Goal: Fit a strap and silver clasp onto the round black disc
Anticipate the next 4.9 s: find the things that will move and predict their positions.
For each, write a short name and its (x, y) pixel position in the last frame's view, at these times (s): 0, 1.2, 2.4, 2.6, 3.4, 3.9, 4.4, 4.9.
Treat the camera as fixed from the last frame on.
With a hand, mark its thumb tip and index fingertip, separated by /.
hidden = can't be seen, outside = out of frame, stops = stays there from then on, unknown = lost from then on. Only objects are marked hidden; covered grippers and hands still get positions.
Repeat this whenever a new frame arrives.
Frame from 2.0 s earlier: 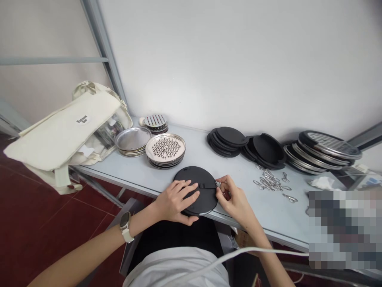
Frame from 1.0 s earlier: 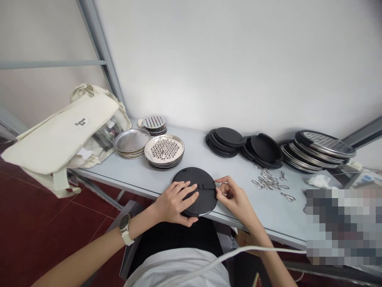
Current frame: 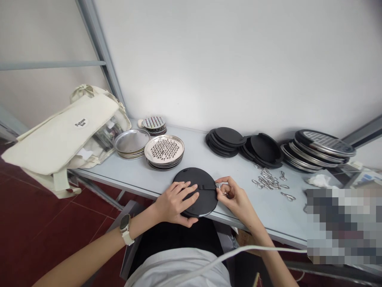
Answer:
right hand: (217, 189)/(217, 184) (217, 189)/(216, 184) (217, 188)/(217, 186) (219, 186)/(221, 181) (219, 185)/(219, 186) (221, 184)/(215, 184) stops

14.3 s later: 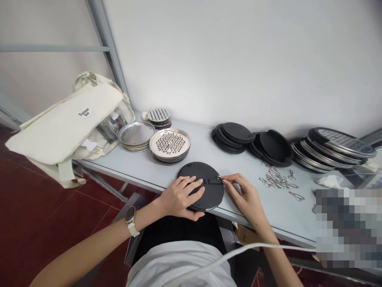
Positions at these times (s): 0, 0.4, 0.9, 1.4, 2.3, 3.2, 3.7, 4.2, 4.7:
silver metal clasp: (220, 178) (224, 179) (225, 180) (224, 181) (225, 185) (222, 179) (224, 180) stops

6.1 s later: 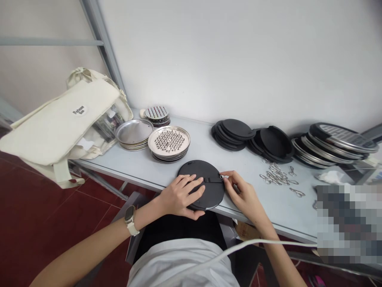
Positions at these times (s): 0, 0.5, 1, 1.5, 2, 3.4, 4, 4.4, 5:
right hand: (225, 180)/(220, 176) (224, 182)/(222, 180) (226, 179)/(226, 182) (226, 179)/(220, 175) (225, 181)/(219, 174) (225, 181)/(220, 175) stops

